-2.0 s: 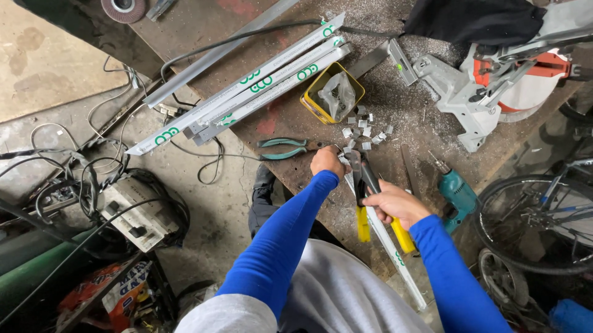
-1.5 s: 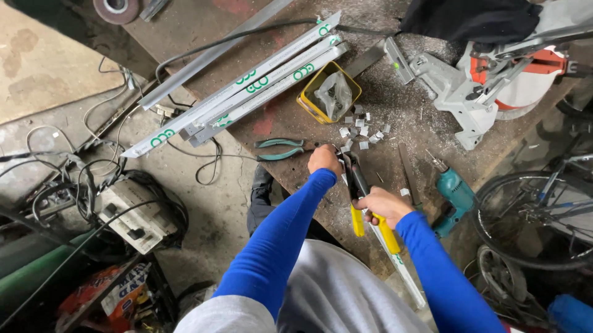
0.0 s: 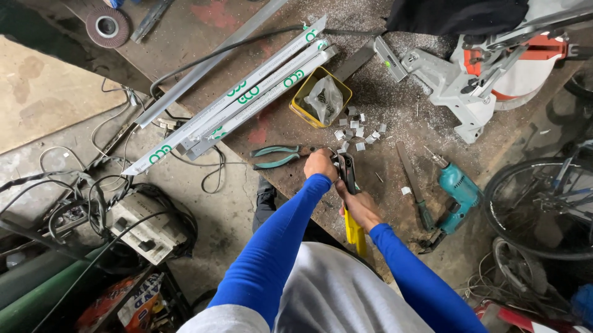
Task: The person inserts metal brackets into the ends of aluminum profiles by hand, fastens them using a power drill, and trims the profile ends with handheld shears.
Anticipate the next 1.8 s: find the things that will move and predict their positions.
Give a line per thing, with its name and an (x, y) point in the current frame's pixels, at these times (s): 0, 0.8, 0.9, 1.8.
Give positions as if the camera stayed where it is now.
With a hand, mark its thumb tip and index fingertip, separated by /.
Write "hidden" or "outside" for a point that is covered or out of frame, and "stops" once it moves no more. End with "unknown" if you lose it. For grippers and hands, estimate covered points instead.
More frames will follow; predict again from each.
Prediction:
right hand: (340, 183)/(346, 216) (346, 204)/(360, 200) (349, 205)/(357, 203) (341, 191)/(350, 213)

